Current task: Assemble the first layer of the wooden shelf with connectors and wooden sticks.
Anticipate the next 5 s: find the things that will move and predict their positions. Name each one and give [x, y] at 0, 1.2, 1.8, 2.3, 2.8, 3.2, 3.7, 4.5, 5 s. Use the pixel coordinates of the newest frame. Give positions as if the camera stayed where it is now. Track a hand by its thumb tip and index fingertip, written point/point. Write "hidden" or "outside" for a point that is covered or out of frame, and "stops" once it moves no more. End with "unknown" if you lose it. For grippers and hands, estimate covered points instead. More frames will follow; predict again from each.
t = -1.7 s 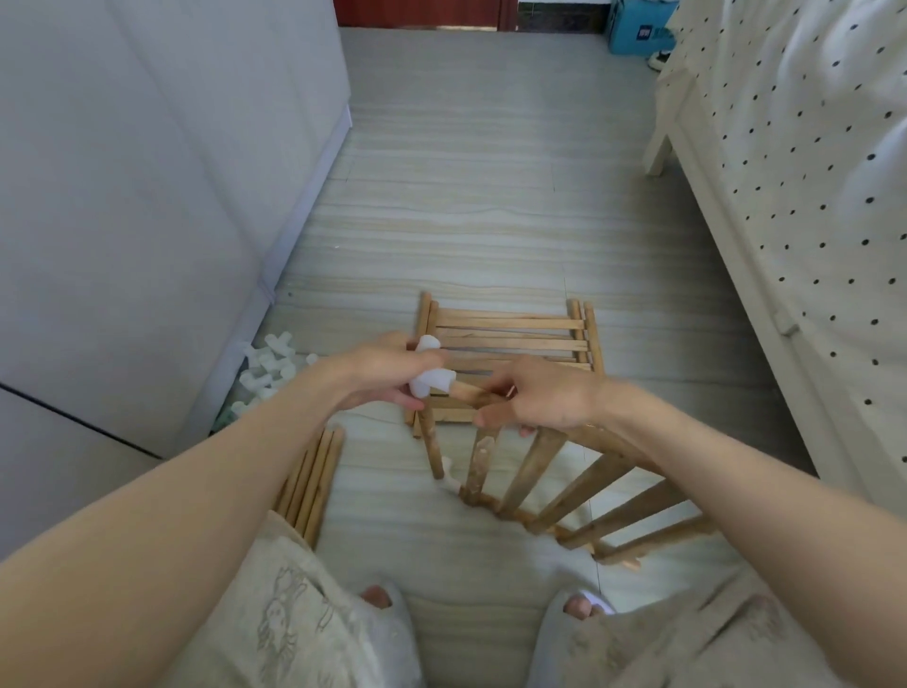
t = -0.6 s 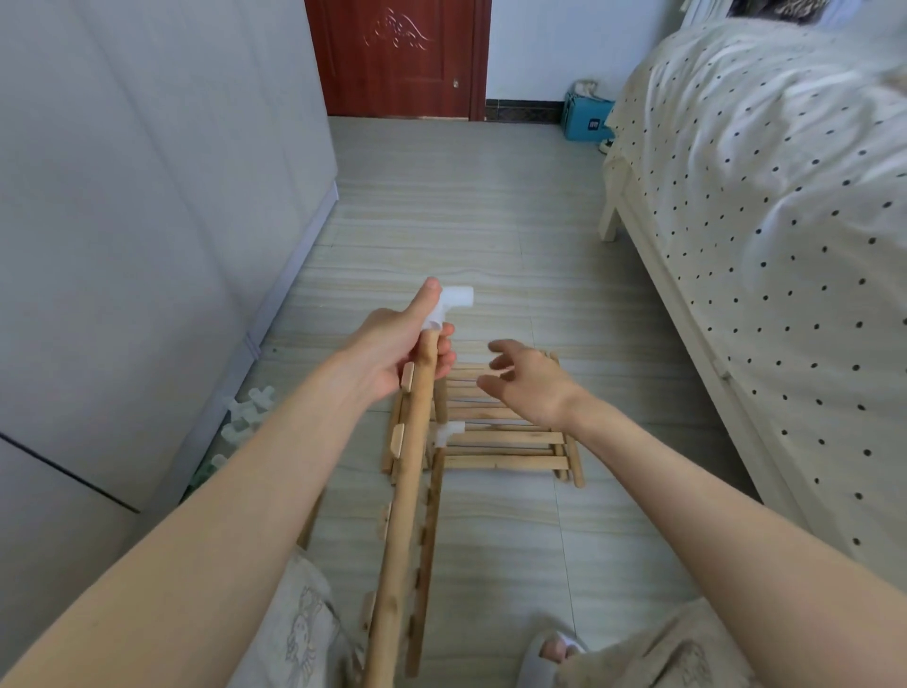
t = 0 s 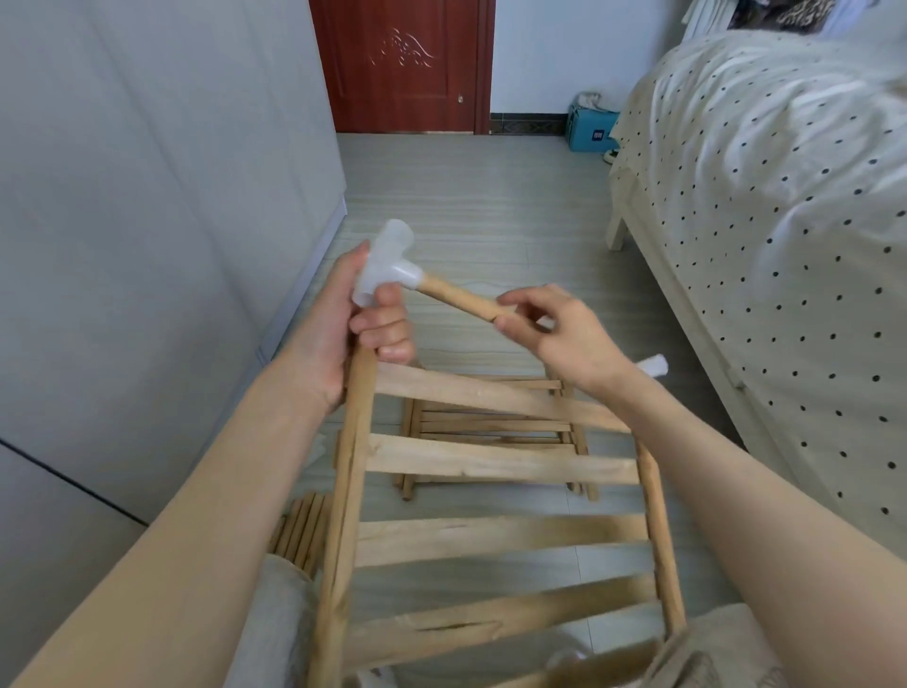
slatted wooden shelf panel: [496, 536] [514, 421] [522, 390] [496, 450] [461, 447] [434, 426] [417, 494] [396, 513] [419, 512]
round wooden stick: [524, 321] [474, 292] [482, 292] [520, 289] [509, 286] [544, 308] [558, 454] [540, 509] [553, 489]
white plastic corner connector: [387, 265] [308, 330] [316, 330] [342, 271] [344, 238] [426, 223] [527, 367] [539, 441] [560, 433]
white plastic corner connector: [651, 367] [659, 268] [685, 269] [698, 320] [667, 334] [630, 380] [563, 542] [518, 577] [530, 538]
left hand: [374, 239]/[381, 297] [284, 300]/[319, 311] [320, 305]/[328, 307] [370, 292]/[358, 263] [354, 285]/[332, 264] [410, 270]/[392, 230] [500, 384]/[510, 349] [529, 458]/[499, 453] [564, 439]/[521, 447]
right hand: [497, 314]/[494, 302] [648, 283]/[647, 294] [630, 279]/[662, 280] [664, 315]/[668, 345] [635, 333]/[627, 360] [595, 388]/[599, 404] [534, 339]/[521, 359] [553, 411]/[548, 443] [560, 404]/[553, 432]

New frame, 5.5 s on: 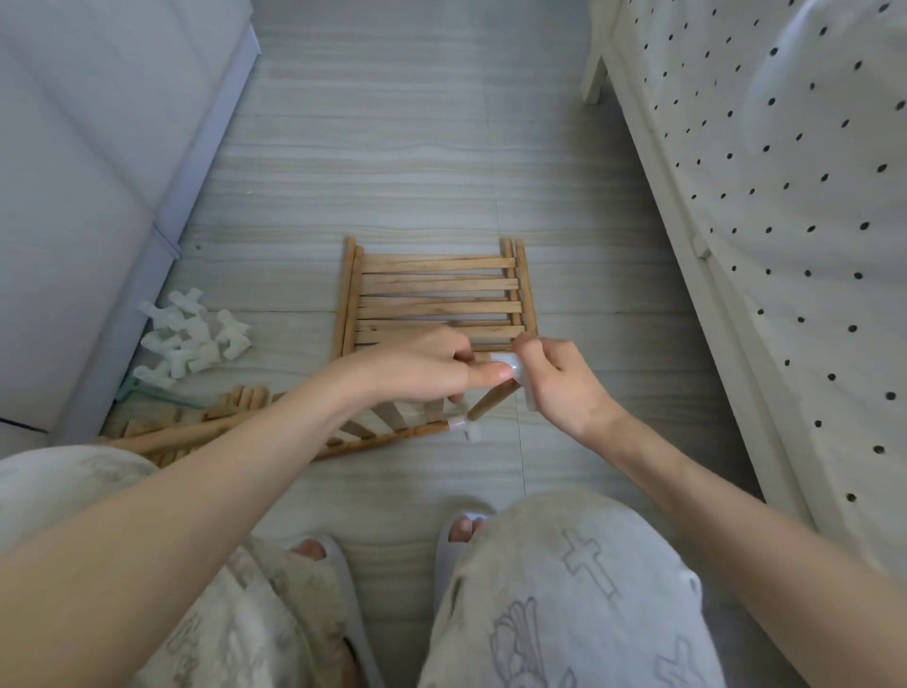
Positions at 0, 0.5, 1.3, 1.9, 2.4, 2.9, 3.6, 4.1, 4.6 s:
slatted wooden shelf panel: [347, 423] [347, 415] [337, 426] [330, 422] [258, 437] [261, 439] [347, 401] [349, 429] [354, 423]
round wooden stick: [490, 399] [483, 401] [472, 401] [475, 389] hidden hidden [503, 313] [479, 306] [504, 334]
white plastic corner connector: [510, 366] [501, 370] [491, 372] [500, 352] [503, 371] [498, 361] [542, 353] [528, 396] [546, 408]
white plastic corner connector: [463, 426] [460, 427] [450, 426] [449, 426] [431, 430] [445, 389] [468, 317] [420, 281] [451, 305]
left hand: [514, 361]/[472, 385] [506, 332]/[458, 385] [490, 353]/[449, 381] [492, 340]/[457, 371] [465, 382]/[440, 380] [480, 385]/[443, 386] [532, 384]/[476, 389] [529, 416]/[483, 435] [531, 413]/[497, 445]
right hand: [517, 338]/[533, 374] [497, 333]/[475, 371] [499, 338]/[494, 374] [488, 310]/[476, 333] [515, 338]/[509, 362] [511, 333]/[491, 361] [550, 314]/[538, 347] [535, 353]/[511, 370] [564, 376]/[530, 390]

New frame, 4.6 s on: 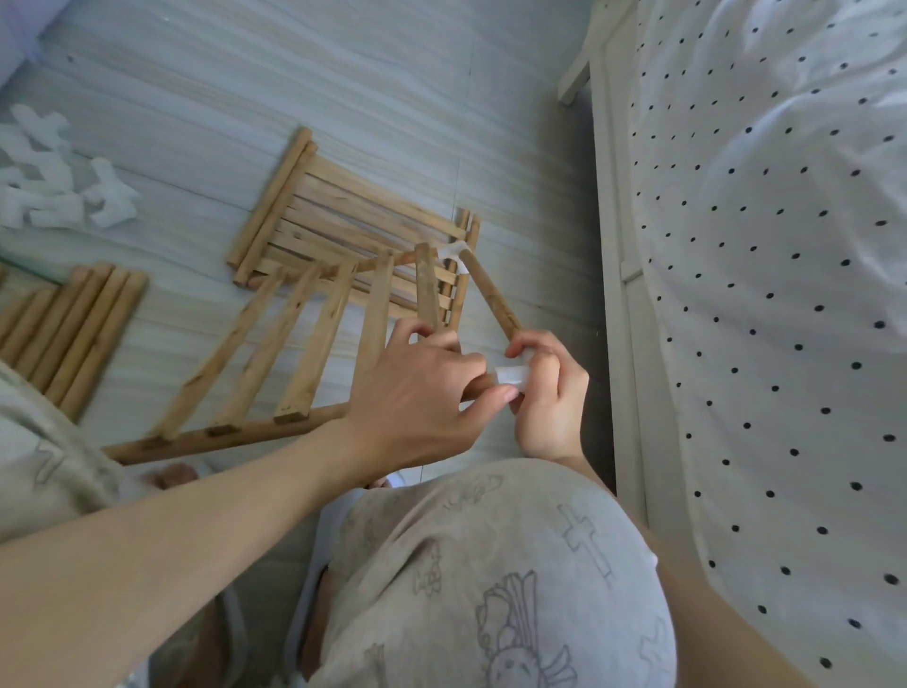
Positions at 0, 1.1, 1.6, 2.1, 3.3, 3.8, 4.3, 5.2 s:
slatted wooden shelf panel: [315, 348] [296, 360] [294, 370] [270, 320] [433, 338] [406, 337] [427, 347] [459, 358]
round wooden stick: [493, 298] [470, 306] [462, 313] [496, 283] [533, 298] [468, 304] [455, 289] [316, 223]
white plastic corner connector: [513, 379] [501, 379] [489, 383] [523, 308] [661, 407] [611, 397] [601, 380] [462, 173]
white plastic corner connector: [452, 252] [422, 265] [417, 270] hidden [254, 117] [292, 217] [292, 222] [340, 218]
left hand: [509, 381]/[462, 403] [500, 382]/[454, 405] [492, 387]/[447, 413] [471, 310]/[472, 295] [245, 68]/[263, 69] [326, 212]/[338, 203] [322, 203]/[337, 194] [424, 171]/[433, 168]
right hand: [537, 353]/[504, 359] [521, 355]/[488, 359] [513, 362]/[480, 366] [542, 260]/[501, 286] [450, 235]/[458, 220] [397, 259]/[386, 230] [624, 361]/[605, 350] [470, 228]/[487, 190]

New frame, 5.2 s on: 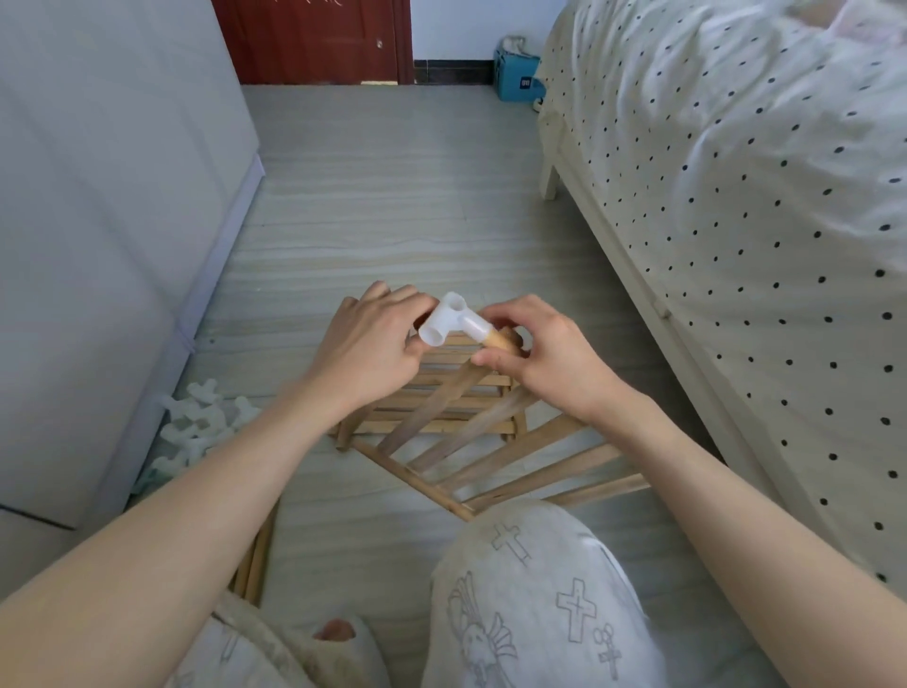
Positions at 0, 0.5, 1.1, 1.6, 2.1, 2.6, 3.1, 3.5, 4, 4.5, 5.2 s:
slatted wooden shelf panel: [503, 447] [484, 453] [488, 445] [476, 452] [477, 434] [497, 414] [427, 387] [412, 391] [403, 415] stops
round wooden stick: [371, 390] [364, 395] [381, 349] [331, 390] [311, 329] [316, 288] [286, 417] [288, 446] [274, 457] stops
white plastic corner connector: [452, 318] [443, 316] [470, 270] [447, 263] [508, 205] [431, 258] [345, 298] [346, 300] [342, 325] stops
white plastic corner connector: [390, 380] [402, 370] hidden hidden hidden [264, 281] [235, 397] [247, 414] [234, 423] stops
white plastic corner connector: hidden hidden hidden hidden hidden hidden hidden hidden hidden [226, 438] [241, 395]
left hand: [429, 327]/[433, 323] [431, 329]/[437, 336] [457, 308]/[428, 297] [431, 308]/[421, 326] [395, 274]/[377, 293] [311, 225]/[322, 243] [237, 393]/[248, 397] [260, 404]/[266, 410] [211, 411]/[223, 412] [228, 452]/[223, 431] [253, 403]/[240, 392]
right hand: [470, 351]/[474, 319] [472, 343]/[470, 323] [485, 284]/[500, 303] [467, 274]/[479, 292] [523, 219]/[519, 255] [445, 268]/[467, 289] [355, 299]/[384, 306] [355, 299]/[380, 309] [353, 325]/[376, 333] [347, 330]/[369, 337] [349, 330]/[371, 339]

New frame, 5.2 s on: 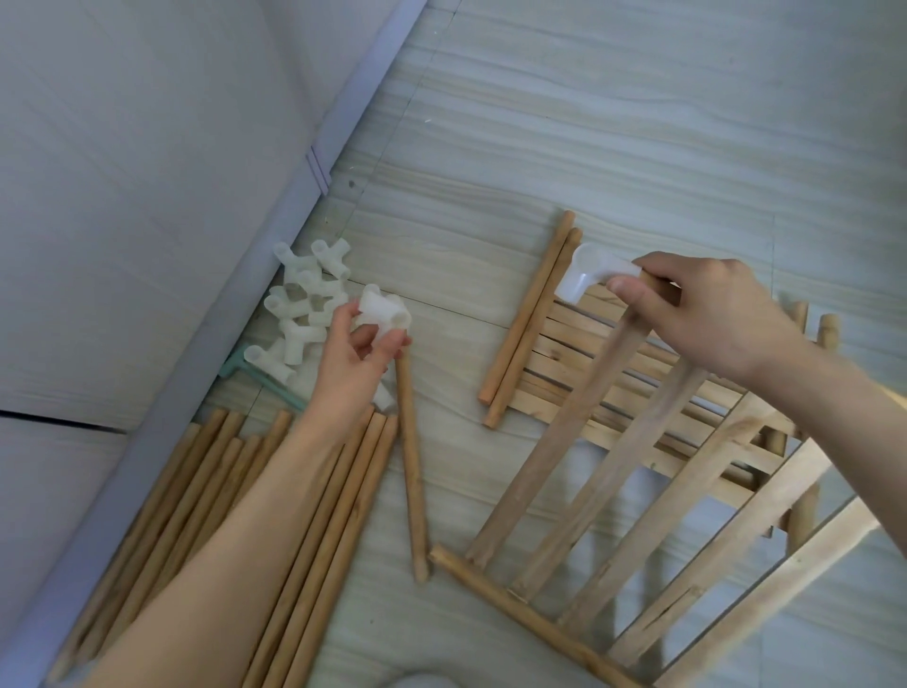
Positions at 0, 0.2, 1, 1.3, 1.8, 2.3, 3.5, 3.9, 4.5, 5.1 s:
slatted wooden shelf panel: [663, 508] [675, 506] [710, 521] [726, 526] [720, 519] [797, 554] outside outside [867, 643] outside
round wooden stick: [411, 454] [411, 454] [409, 431] [435, 420] [444, 416] [582, 392] outside outside outside outside
white plastic corner connector: [591, 268] [604, 266] [647, 265] [664, 267] [653, 267] [821, 255] outside outside outside outside
white plastic corner connector: [381, 311] [413, 325] [414, 358] [401, 339] [460, 317] [615, 342] outside outside outside outside
left hand: [395, 330]/[379, 304] [426, 344]/[423, 317] [401, 377]/[393, 328] [407, 364]/[382, 341] [460, 342]/[444, 328] [628, 357]/[659, 345] outside outside outside outside
right hand: [612, 275]/[653, 311] [624, 272]/[667, 311] [671, 272]/[706, 314] [689, 275]/[722, 316] [682, 273]/[693, 293] [851, 270]/[813, 272] outside outside outside outside

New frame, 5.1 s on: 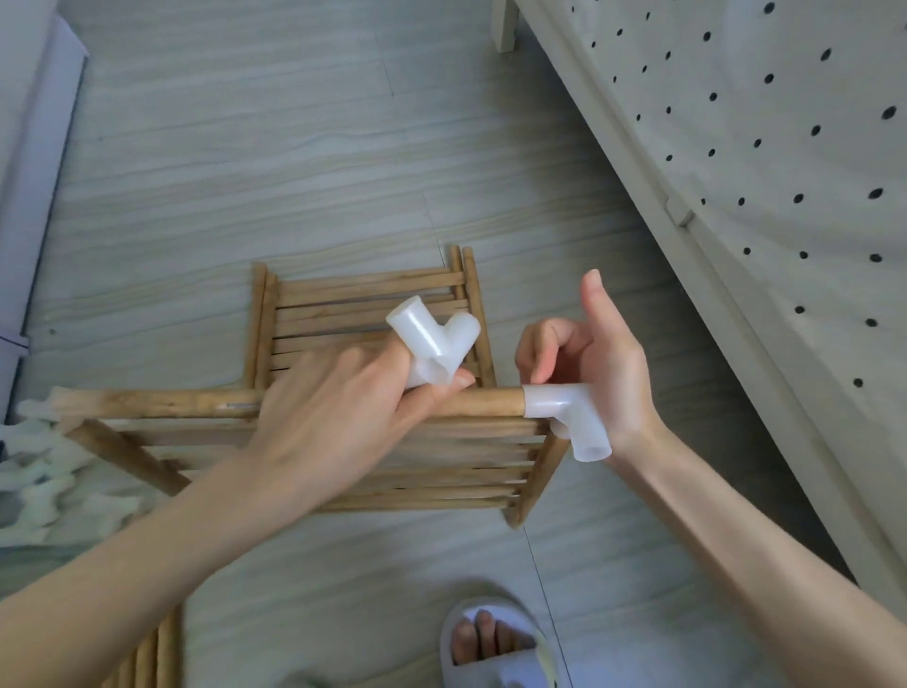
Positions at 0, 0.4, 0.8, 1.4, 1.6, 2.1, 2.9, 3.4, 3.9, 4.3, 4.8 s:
slatted wooden shelf panel: [361, 468] [370, 474] [356, 477] [338, 482] [308, 507] [243, 529] [228, 549] [233, 538] [236, 536] [246, 529] [242, 531]
round wooden stick: [291, 403] [303, 409] [311, 387] [336, 398] [321, 425] [292, 440] [283, 463] [287, 451] [293, 447] stops
white plastic corner connector: [570, 413] [567, 414] [561, 402] [566, 404] [569, 405] [483, 457] [458, 490] [448, 467] [452, 462] stops
white plastic corner connector: [432, 342] [437, 335] [426, 316] [75, 360] [19, 408] outside outside outside outside outside outside
left hand: [469, 370]/[377, 387] [472, 376]/[388, 396] [459, 353]/[384, 372] [128, 366]/[108, 408] [78, 399]/[121, 398] [16, 518]/[56, 476] outside outside [20, 495]/outside outside outside
right hand: [587, 272]/[550, 383] [576, 280]/[557, 365] [482, 322]/[494, 375] [445, 394]/[461, 384] [321, 445]/[366, 425] [140, 484]/[180, 425] [129, 505]/[182, 441] [134, 488]/[205, 443] [151, 479]/[205, 444] [165, 471]/[207, 437] [166, 471]/[212, 439]

